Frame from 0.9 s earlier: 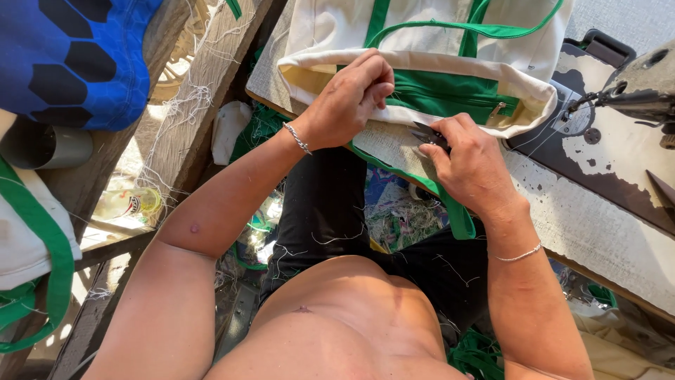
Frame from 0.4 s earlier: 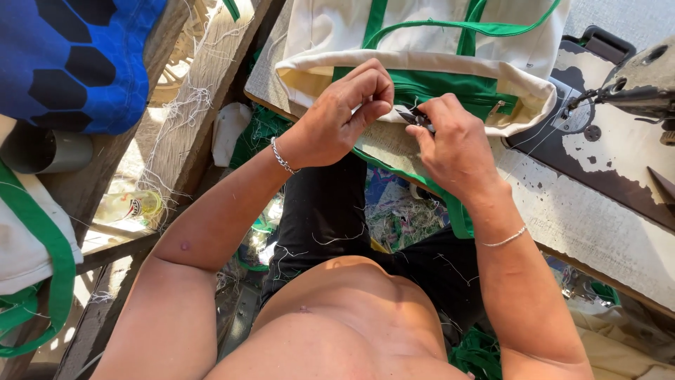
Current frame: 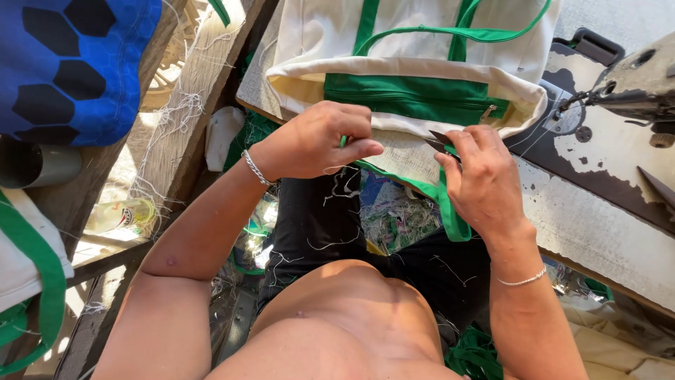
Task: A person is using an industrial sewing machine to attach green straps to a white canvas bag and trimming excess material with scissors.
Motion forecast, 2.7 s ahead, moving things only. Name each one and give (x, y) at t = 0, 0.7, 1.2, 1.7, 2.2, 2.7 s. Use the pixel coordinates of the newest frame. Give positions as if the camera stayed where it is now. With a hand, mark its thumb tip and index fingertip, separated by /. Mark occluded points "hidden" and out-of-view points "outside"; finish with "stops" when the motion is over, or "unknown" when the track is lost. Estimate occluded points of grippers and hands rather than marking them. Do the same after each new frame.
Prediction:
white canvas tote bag with green straps: (411, 63) (411, 65) (417, 67) (416, 69) (442, 67) (442, 71)
small black thread snips: (443, 144) (493, 95) (513, 142) (498, 138) (504, 145) (507, 117)
left hand: (382, 146)/(350, 149) (396, 200)/(436, 181) (496, 130)/(502, 125) (470, 115)/(476, 117) (440, 62)/(440, 48) (433, 96)/(425, 103)
right hand: (435, 152)/(449, 132) (484, 103)/(486, 103) (501, 130)/(495, 134) (499, 149)/(511, 130) (500, 156)/(515, 134) (484, 105)/(497, 72)

